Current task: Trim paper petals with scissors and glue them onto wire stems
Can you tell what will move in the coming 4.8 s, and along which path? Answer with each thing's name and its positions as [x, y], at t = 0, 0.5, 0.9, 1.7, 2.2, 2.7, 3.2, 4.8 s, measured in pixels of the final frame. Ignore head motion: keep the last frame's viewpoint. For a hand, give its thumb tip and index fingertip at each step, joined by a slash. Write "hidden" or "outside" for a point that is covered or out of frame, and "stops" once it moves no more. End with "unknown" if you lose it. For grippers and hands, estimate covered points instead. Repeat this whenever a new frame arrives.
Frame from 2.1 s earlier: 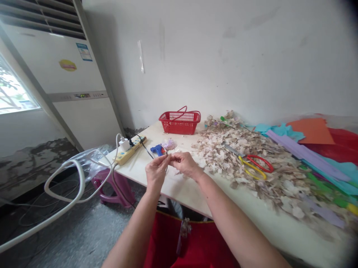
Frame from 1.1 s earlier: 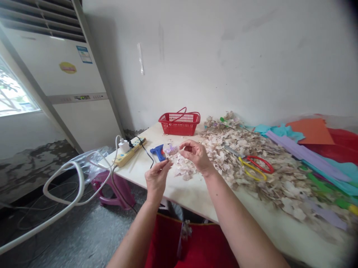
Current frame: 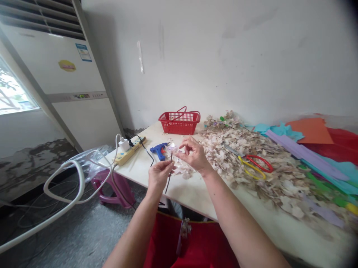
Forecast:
thin dark wire stem: [169, 173] [170, 164] [170, 163] [170, 163] [170, 163] [170, 162] [169, 162] [165, 177]
small lilac paper flower: [172, 149] [173, 149] [172, 148] [172, 149] [172, 148] [172, 148] [171, 146] [187, 139]
left hand: [175, 162]/[174, 163] [174, 163]/[168, 155] stops
right hand: [177, 154]/[180, 150] [178, 151]/[181, 151] [177, 153]/[180, 152] [177, 154]/[179, 154] [177, 153]/[178, 153] [177, 151]/[175, 152] [177, 151]/[178, 152] [190, 142]/[192, 146]

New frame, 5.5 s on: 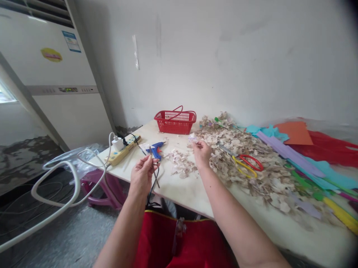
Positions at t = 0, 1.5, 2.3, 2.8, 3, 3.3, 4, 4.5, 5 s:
thin dark wire stem: [154, 168] [153, 163] [161, 164] [157, 163] [149, 157] [161, 164] [182, 152] [151, 141] [153, 137]
small lilac paper flower: [192, 138] [172, 147] stops
pale pink paper scrap: hidden hidden [170, 140] [186, 132] [204, 123] [214, 129] [235, 135] [231, 150] hidden
left hand: [152, 158]/[151, 157] [153, 152]/[152, 153] [162, 154]/[162, 154] [156, 154]/[156, 151] [149, 151]/[148, 148] [163, 156]/[162, 155] [186, 150]/[181, 154] [152, 146]/[147, 144] [153, 143]/[151, 138]
right hand: [192, 142]/[194, 146] [178, 133]/[178, 133] [173, 140]/[173, 141] [191, 132]/[192, 134] [206, 126]/[207, 128] [218, 132]/[219, 134] [239, 136]/[240, 138] [236, 154]/[234, 155] [210, 170]/[208, 169]

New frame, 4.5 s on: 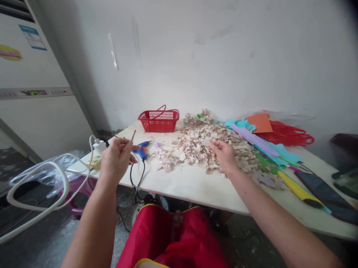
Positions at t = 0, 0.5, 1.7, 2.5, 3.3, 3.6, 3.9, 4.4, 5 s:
thin dark wire stem: [131, 140] [132, 137] [143, 143] [136, 136] [136, 137] [148, 140] [162, 142] [166, 141] [170, 141]
left hand: [133, 145]/[128, 144] [133, 141]/[131, 137] [144, 143]/[143, 142] [138, 136]/[134, 134] [129, 129]/[124, 128] [154, 131]/[149, 129] [166, 139]/[163, 136] [166, 141]/[164, 138] [173, 136]/[174, 140]
right hand: [210, 145]/[209, 146] [191, 161]/[190, 161] [163, 141]/[161, 140] [173, 134]/[173, 135] [180, 138]/[180, 138] [181, 140]/[180, 137] [180, 142]/[179, 138] [182, 142]/[180, 138] [180, 139]/[177, 135]

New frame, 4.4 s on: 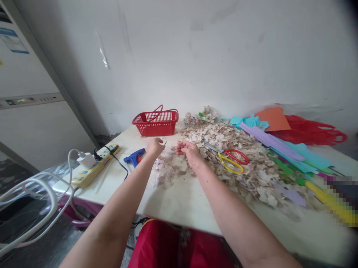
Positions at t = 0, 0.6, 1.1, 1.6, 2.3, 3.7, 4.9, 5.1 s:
thin dark wire stem: [163, 148] [167, 150] [162, 151] [157, 157] stops
left hand: [164, 147]/[162, 143] [171, 142]/[172, 146] [165, 147]/[164, 141] [162, 149]/[160, 143] [185, 157]/[181, 154] [199, 196]/[199, 197] [197, 196]/[215, 204] [191, 193]/[212, 195]
right hand: [181, 150]/[179, 145] [180, 146]/[175, 141] [187, 141]/[184, 144] [232, 128]/[226, 130] [180, 147]/[180, 148] [199, 206]/[195, 191] [202, 261]/[197, 221] outside/[195, 243]

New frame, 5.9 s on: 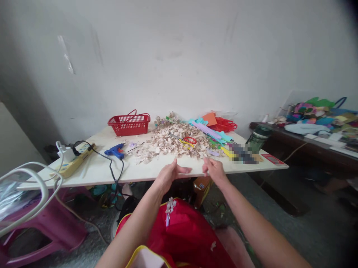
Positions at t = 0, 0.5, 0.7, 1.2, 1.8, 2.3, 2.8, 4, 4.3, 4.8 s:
left hand: [176, 159]/[185, 172] [176, 160]/[174, 164] [172, 159]/[172, 165] [172, 151]/[173, 154] stops
right hand: [204, 158]/[204, 170] [209, 166]/[216, 172] [196, 165]/[200, 167] [177, 151]/[180, 154] [170, 147]/[172, 152] [172, 148]/[171, 152] [172, 151]/[171, 154] [174, 147]/[171, 151] [172, 149]/[170, 152] [172, 149]/[169, 151]

